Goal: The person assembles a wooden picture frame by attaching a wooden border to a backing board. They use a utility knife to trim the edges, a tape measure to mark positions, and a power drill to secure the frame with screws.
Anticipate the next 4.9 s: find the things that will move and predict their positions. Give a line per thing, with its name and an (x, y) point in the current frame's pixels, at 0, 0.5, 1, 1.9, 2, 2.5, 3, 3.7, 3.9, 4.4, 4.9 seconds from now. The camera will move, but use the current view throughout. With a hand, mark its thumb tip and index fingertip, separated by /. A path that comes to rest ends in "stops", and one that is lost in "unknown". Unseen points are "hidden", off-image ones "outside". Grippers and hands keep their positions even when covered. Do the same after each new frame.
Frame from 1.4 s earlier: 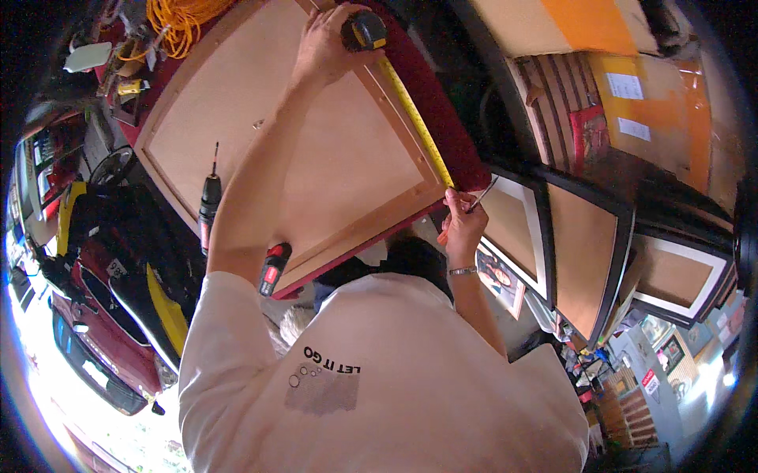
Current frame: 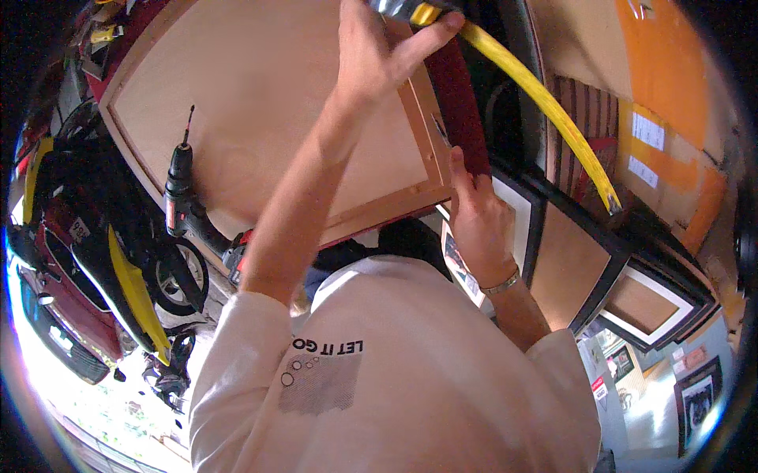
black and yellow tape measure: (409, 8) (356, 173) (189, 91) (172, 58) (172, 58) (172, 58) (172, 58) (172, 58) (172, 58) hidden hidden
orange-handled screwdriver: (450, 151) (449, 125) outside (321, 14) stops
black and red cordless drill: (185, 207) (185, 207) (185, 207) (185, 207) (185, 207) (185, 207) (216, 240) (520, 286) (529, 258) (532, 232) (544, 219)
small metal hanger with screw: (250, 86) (250, 86) (250, 86) (271, 169) (260, 222) (204, 319) (168, 329) (402, 182) (439, 140) (438, 119) (436, 116)
left hand: (454, 23)/outside (385, 176)/(339, 150) (212, 104)/(158, 84) (274, 174)/(274, 161) (270, 224)/(267, 213) (206, 309)/(207, 304) (172, 319)/(173, 313) (404, 181)/(402, 180) (437, 143)/(425, 145) (440, 122)/(412, 137) (437, 119)/(417, 138)
right hand: (461, 193)/(457, 152) (467, 137)/(476, 134) (337, 15)/outside (300, 154)/(296, 145) (290, 200)/(291, 190) (217, 248)/(231, 209) (240, 254)/(230, 217) (495, 297)/(491, 302) (507, 282)/(510, 281) (519, 264)/(524, 245) (525, 253)/(531, 239)

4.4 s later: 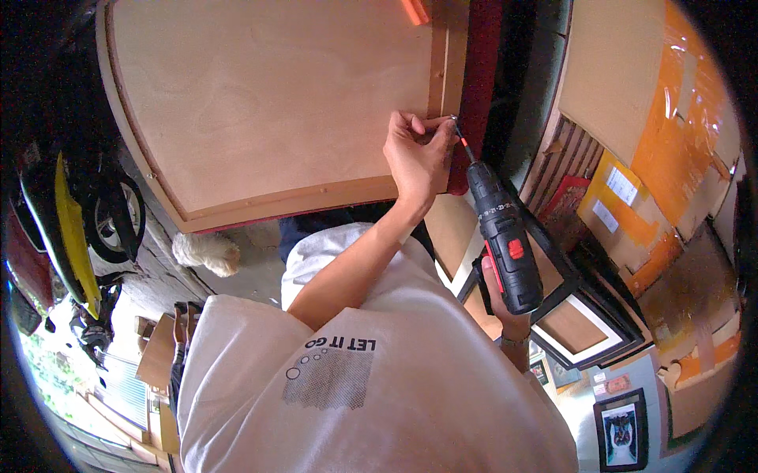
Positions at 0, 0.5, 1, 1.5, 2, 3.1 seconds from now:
black and red cordless drill: (506, 242) (522, 235) (525, 231) (546, 216) (549, 213) (552, 206)
left hand: (450, 121)/(420, 127) (449, 118)/(425, 129) (449, 119)/(427, 129) (449, 118)/(430, 128) (448, 119)/(427, 127) (448, 113)/(431, 106)
right hand: (484, 268)/(492, 251) (494, 260)/(501, 248) (501, 260)/(510, 248) (539, 249)/(549, 220) (541, 245)/(554, 219) (534, 239)/(543, 225)

